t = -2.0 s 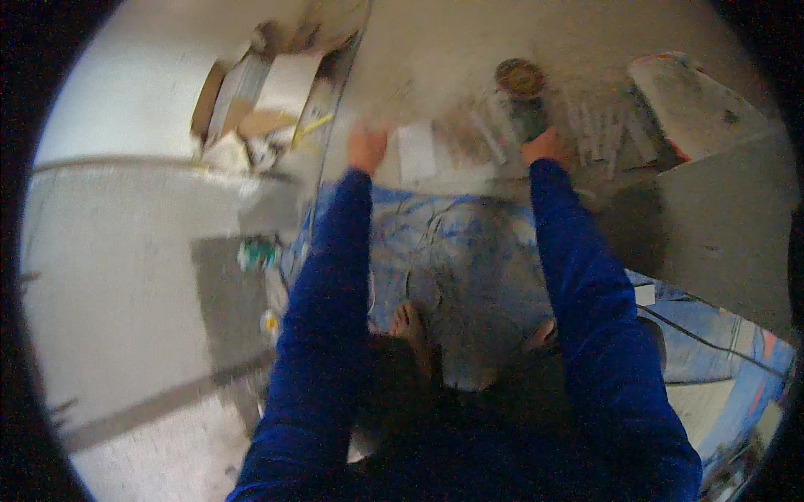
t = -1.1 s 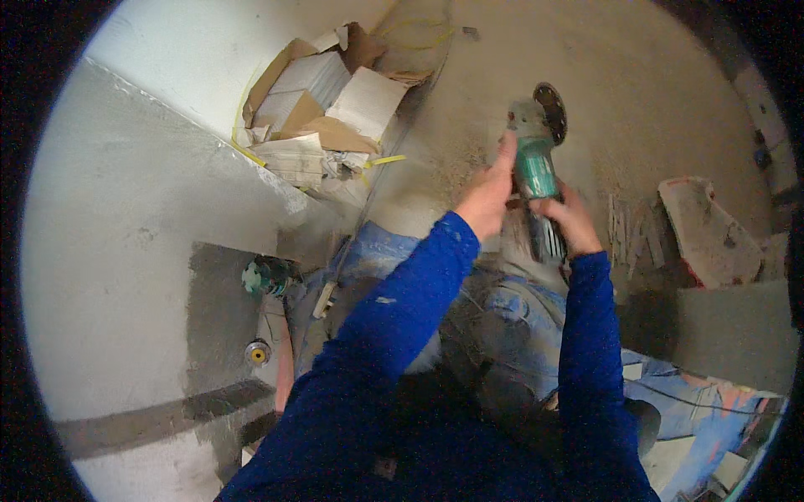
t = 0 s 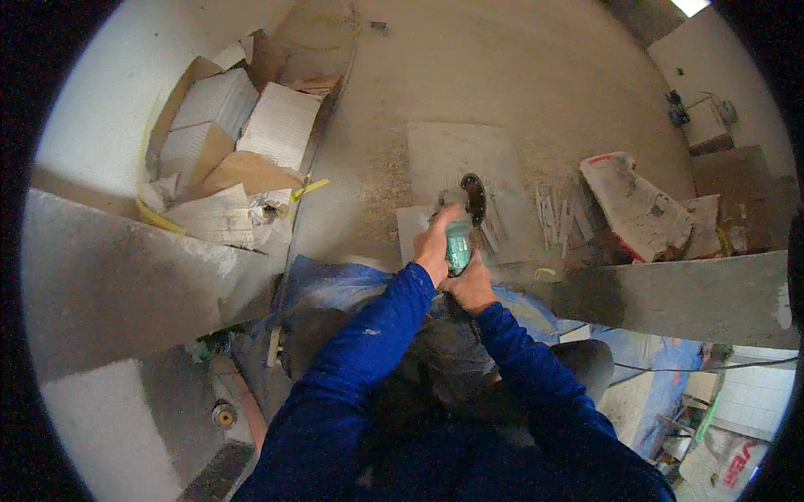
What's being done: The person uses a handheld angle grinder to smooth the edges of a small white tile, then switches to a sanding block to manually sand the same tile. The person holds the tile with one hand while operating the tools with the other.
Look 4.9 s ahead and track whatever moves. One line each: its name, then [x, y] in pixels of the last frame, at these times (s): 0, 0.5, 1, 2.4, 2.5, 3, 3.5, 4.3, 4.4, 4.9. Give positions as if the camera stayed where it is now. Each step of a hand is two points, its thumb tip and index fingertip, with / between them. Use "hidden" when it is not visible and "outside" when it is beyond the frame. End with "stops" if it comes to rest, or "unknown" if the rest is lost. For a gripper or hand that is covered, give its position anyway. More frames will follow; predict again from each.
green angle grinder: [457, 241] [478, 248] [485, 242] [477, 257] [478, 258] [425, 232] [408, 222] [398, 220] stops
left hand: [452, 207]/[454, 218] [473, 219]/[479, 225] [430, 229]/[400, 232] [398, 259]/[391, 243] [398, 261]/[392, 240] [389, 265]/[389, 232] [369, 258]/[372, 243] [363, 259]/[364, 238] [367, 260]/[370, 239] [382, 256]/[381, 234]
right hand: [435, 279]/[466, 252] [456, 282]/[481, 249] [467, 273]/[481, 254] [460, 280]/[477, 267] [459, 282]/[476, 268] [413, 264]/[438, 246] [396, 255]/[416, 241] [387, 254]/[409, 236] stops

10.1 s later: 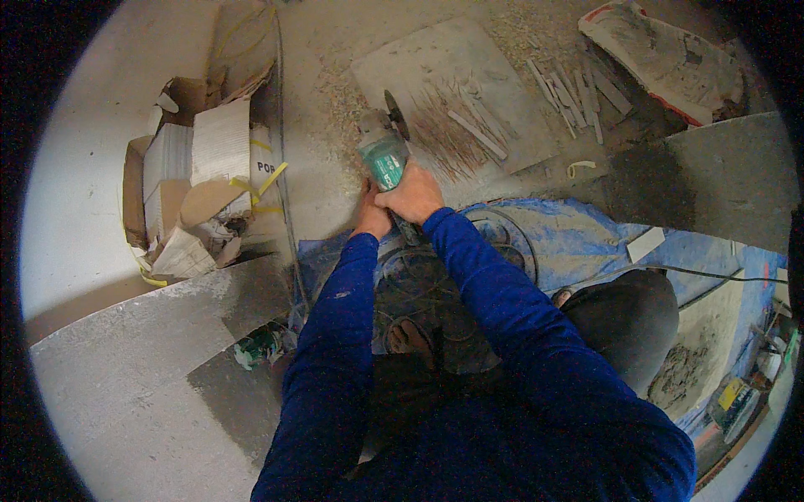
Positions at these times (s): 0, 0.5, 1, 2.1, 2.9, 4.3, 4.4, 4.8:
right hand: [381, 197]/[408, 171] [381, 198]/[409, 174] [381, 200]/[408, 176] [382, 203]/[409, 178] [382, 206]/[409, 179] [384, 210]/[411, 184] stops

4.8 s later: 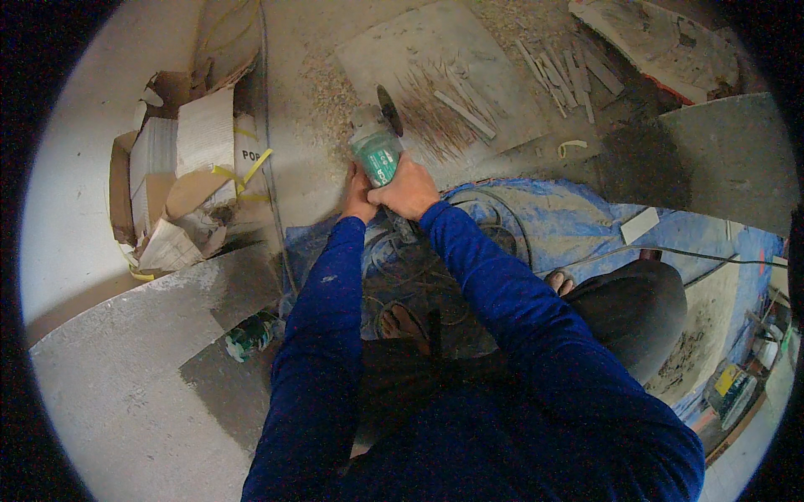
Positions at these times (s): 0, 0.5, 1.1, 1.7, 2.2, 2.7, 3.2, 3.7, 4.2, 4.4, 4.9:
green angle grinder: [377, 153] [379, 156] [379, 157] [381, 159] [380, 160] [382, 160] [383, 163] [384, 165] stops
right hand: [373, 197]/[400, 166] [373, 199]/[403, 168] [374, 200]/[404, 174] [374, 203]/[403, 174] [374, 204]/[405, 177] [375, 205]/[405, 178] [376, 207]/[406, 179] [379, 209]/[407, 181] stops

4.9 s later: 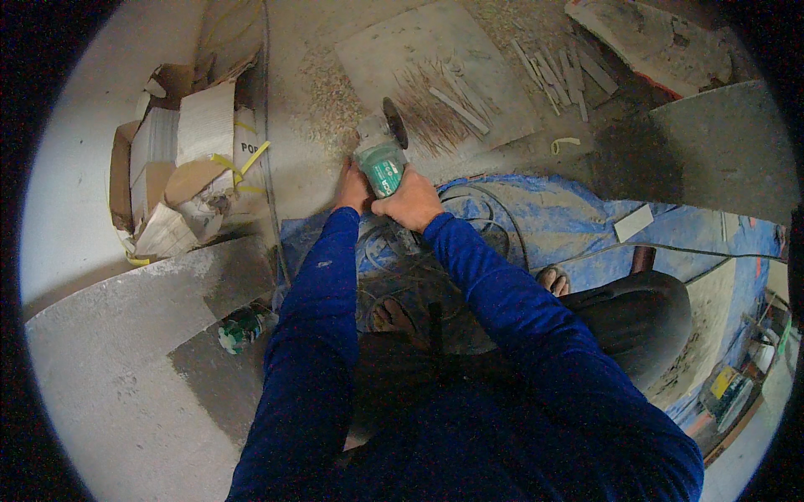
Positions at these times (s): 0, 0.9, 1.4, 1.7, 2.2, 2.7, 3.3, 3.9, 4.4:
green angle grinder: [382, 163] [385, 165] [386, 167] [386, 168] [387, 170] [387, 170] [389, 173] stops
right hand: [376, 207]/[404, 180] [379, 212]/[405, 183] [382, 211]/[406, 185] [383, 213]/[408, 186] [381, 215]/[407, 187] [381, 217]/[406, 187] [384, 218]/[411, 191] stops

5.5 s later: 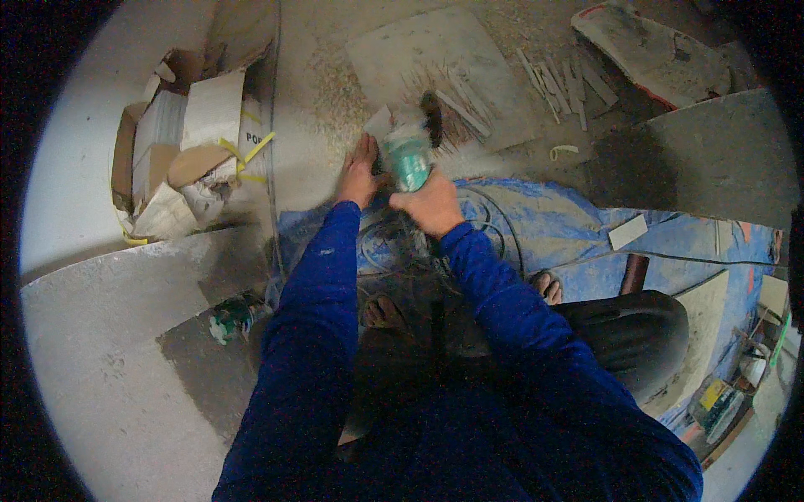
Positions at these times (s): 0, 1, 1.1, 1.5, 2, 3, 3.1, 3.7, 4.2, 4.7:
green angle grinder: [410, 157] [376, 132] [370, 131] [362, 125] [363, 128] [365, 129] [365, 129] [366, 132] stops
left hand: [388, 175]/[371, 137] [370, 182]/[373, 161] [368, 182]/[370, 165] [368, 181]/[368, 168] [370, 182]/[369, 166] [372, 181]/[371, 167] [370, 180]/[370, 165] [373, 182]/[371, 163] [373, 184]/[371, 164] [377, 176]/[379, 162]
right hand: [392, 200]/[421, 178] [369, 169]/[394, 147] [363, 168]/[389, 145] [354, 164]/[383, 142] [355, 165]/[385, 141] [359, 169]/[386, 149] [360, 168]/[386, 148] [361, 171]/[387, 148] [363, 173]/[389, 152] [364, 174]/[388, 156]

